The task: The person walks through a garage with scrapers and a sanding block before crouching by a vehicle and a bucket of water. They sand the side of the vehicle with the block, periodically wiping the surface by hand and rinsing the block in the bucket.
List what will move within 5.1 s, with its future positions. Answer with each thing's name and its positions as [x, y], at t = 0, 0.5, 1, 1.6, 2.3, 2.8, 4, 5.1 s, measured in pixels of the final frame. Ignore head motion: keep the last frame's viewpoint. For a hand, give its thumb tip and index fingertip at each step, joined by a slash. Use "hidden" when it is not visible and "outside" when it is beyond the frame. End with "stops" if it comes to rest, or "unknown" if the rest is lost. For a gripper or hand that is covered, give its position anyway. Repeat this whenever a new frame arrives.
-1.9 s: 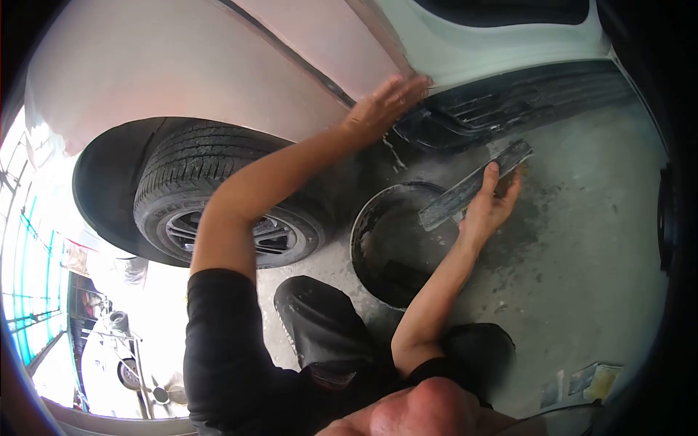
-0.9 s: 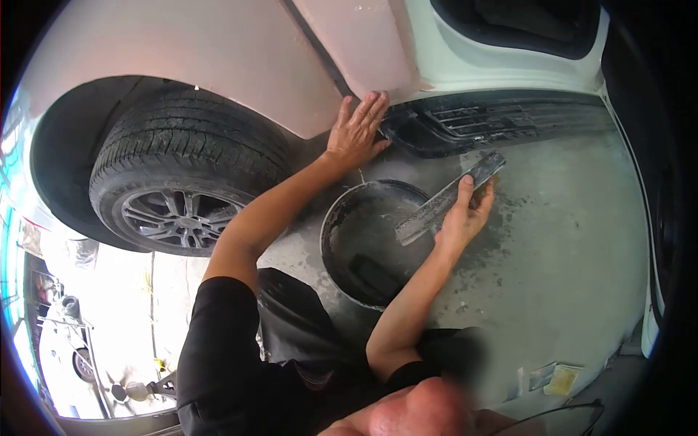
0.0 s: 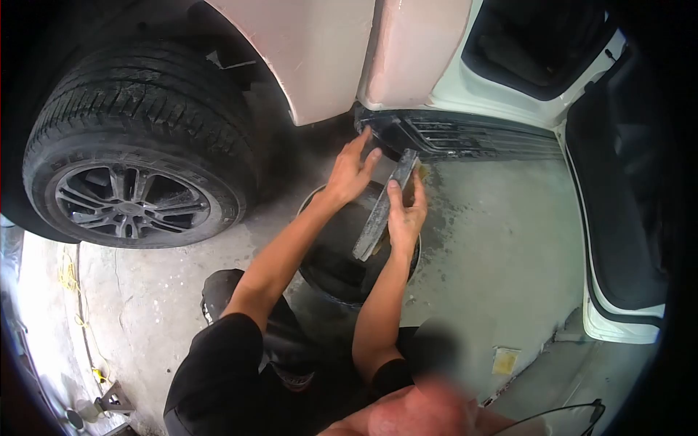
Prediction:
long sanding block with sandpaper: [386, 205] [370, 226] [372, 223] [361, 263] [362, 265] [343, 257] stops
left hand: [375, 149]/[365, 128] [363, 184]/[362, 190] [369, 139]/[370, 131] [380, 131]/[374, 108] [355, 137]/[365, 138] [348, 148]/[354, 147] [354, 156]/[354, 155] [367, 174]/[366, 168]
right hand: [392, 182]/[413, 170] [364, 204]/[378, 185] [383, 203]/[383, 192] [331, 231]/[344, 218] [338, 245]/[349, 242] [325, 228]/[340, 223] [329, 234]/[343, 221] [329, 230]/[338, 225]

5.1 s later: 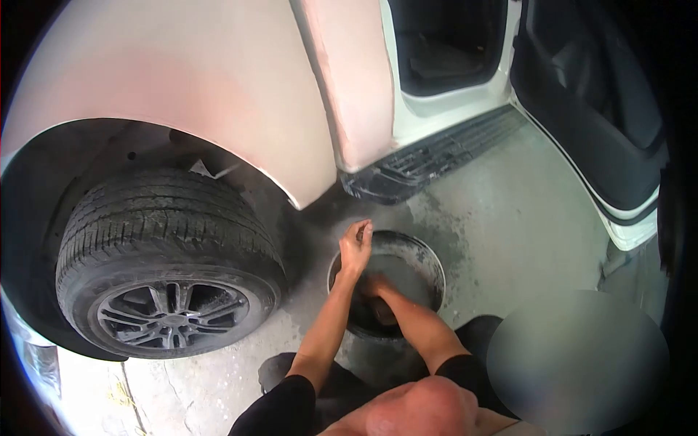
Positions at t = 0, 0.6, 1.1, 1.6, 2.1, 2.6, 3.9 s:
long sanding block with sandpaper: [382, 305] [398, 305] [393, 308] [386, 312] [378, 299] [378, 103] [378, 88]
left hand: [370, 226]/[367, 222] [367, 288]/[365, 286] [381, 217]/[368, 223] [367, 142]/[376, 101] [331, 268]/[320, 274] [330, 267]/[327, 276] [330, 269]/[327, 277]
right hand: [359, 287]/[364, 280] [373, 307]/[375, 299] [370, 294]/[369, 287] [367, 302]/[367, 292] [356, 271]/[359, 270] [367, 128]/[351, 102] [369, 120]/[360, 91]

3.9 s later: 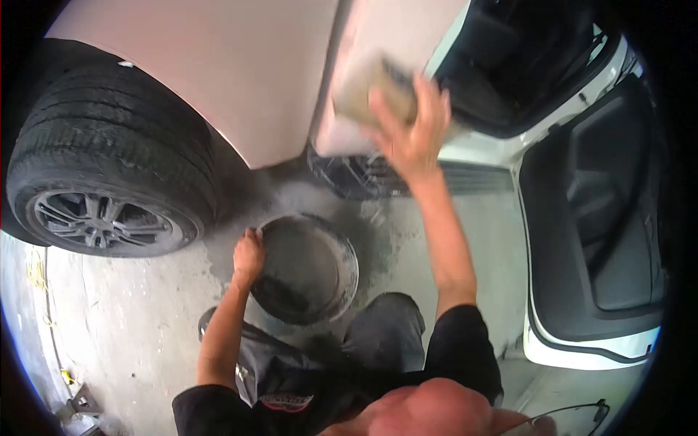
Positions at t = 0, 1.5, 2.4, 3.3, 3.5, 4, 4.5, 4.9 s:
long sanding block with sandpaper: [390, 105] [474, 45] [392, 81] [371, 127] [407, 22] [390, 61] [372, 127] [392, 97]
right hand: [361, 129]/[369, 97] [382, 30]/outside [354, 93]/[364, 55] [343, 129]/[340, 102] [355, 25]/outside [346, 74]/[359, 35] [343, 139]/[348, 115] [356, 111]/[372, 81]

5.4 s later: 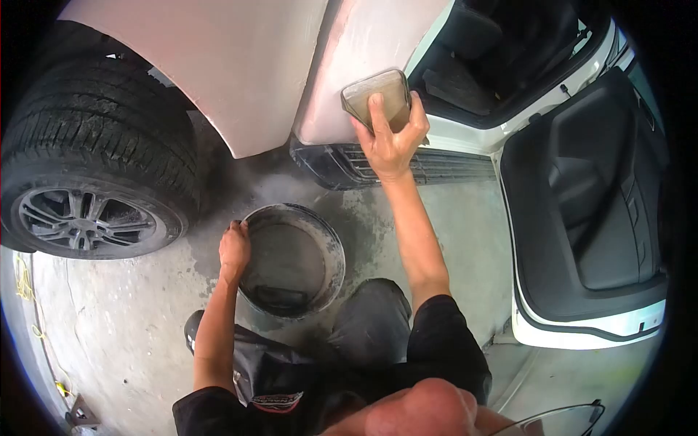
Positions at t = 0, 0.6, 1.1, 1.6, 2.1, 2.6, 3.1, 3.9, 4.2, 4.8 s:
long sanding block with sandpaper: [383, 107] [443, 40] [445, 37] [402, 72] [380, 99] [378, 80] [400, 25] [421, 56] [406, 96] [412, 30]
right hand: [348, 116]/[368, 89] [378, 30]/[403, 4] [373, 27]/outside [366, 83]/[380, 54] [347, 112]/[348, 89] [347, 94]/[342, 70] [356, 31]/outside [373, 45]/[364, 20] [370, 102]/[363, 80] [363, 34]/outside

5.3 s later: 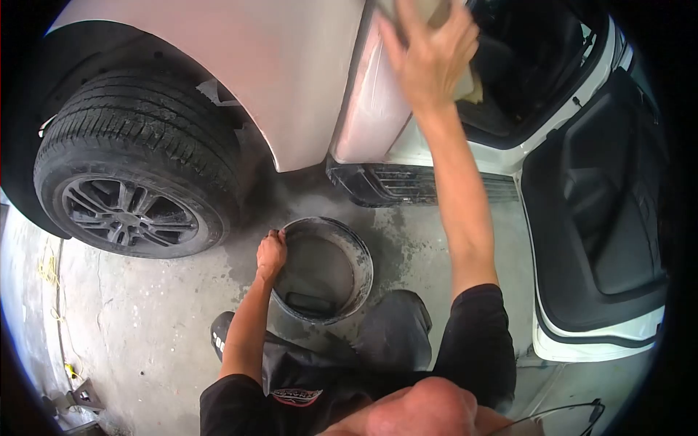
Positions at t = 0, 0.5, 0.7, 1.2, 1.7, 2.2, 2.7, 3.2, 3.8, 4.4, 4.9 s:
long sanding block with sandpaper: [434, 33] [441, 30] [408, 124] [417, 110] [416, 87] [430, 59] [460, 55] [468, 55] [419, 114] [467, 66] [457, 27]
right hand: [384, 25]/outside [390, 18]/outside [382, 137]/[387, 113] [390, 119]/[390, 98] [388, 98]/[383, 75] [403, 66]/[393, 44] [389, 27]/outside outside [394, 117]/[392, 96] [428, 63]/[441, 32] [413, 24]/outside

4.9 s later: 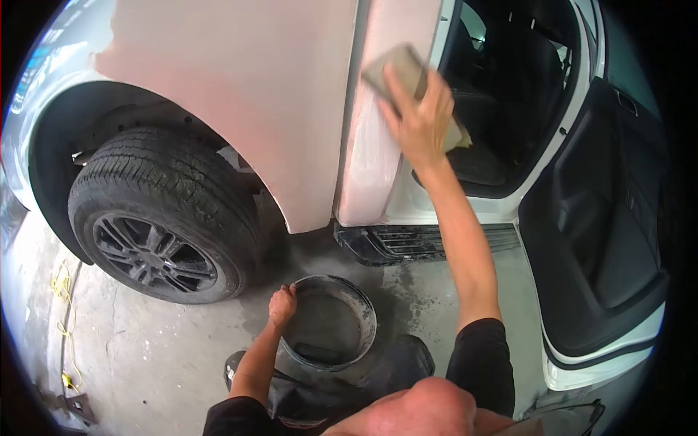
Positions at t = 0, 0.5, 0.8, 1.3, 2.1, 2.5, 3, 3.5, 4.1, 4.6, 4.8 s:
long sanding block with sandpaper: [416, 100] [414, 70] [412, 132] [409, 111] [401, 186] [407, 184] [409, 163] [417, 146] [426, 124] [443, 326] [429, 382]
left hand: [292, 284]/[287, 291] [293, 284]/[288, 291] [292, 283]/[286, 291] [293, 284]/[287, 292] [292, 285]/[286, 292] [294, 284]/[289, 291] [292, 284]/[287, 290] [294, 282]/[289, 289] [293, 284]/[288, 291] [324, 318]/[320, 308] [324, 327]/[320, 326]
right hand: [384, 103]/[388, 67] [379, 65]/[385, 30] [384, 131]/[375, 114] [372, 105]/[364, 79] [378, 179]/[370, 167] [384, 180]/[379, 167] [380, 168]/[377, 152] [388, 147]/[383, 129] [369, 88]/[384, 51] [429, 325]/[442, 307] [418, 385]/[428, 374]

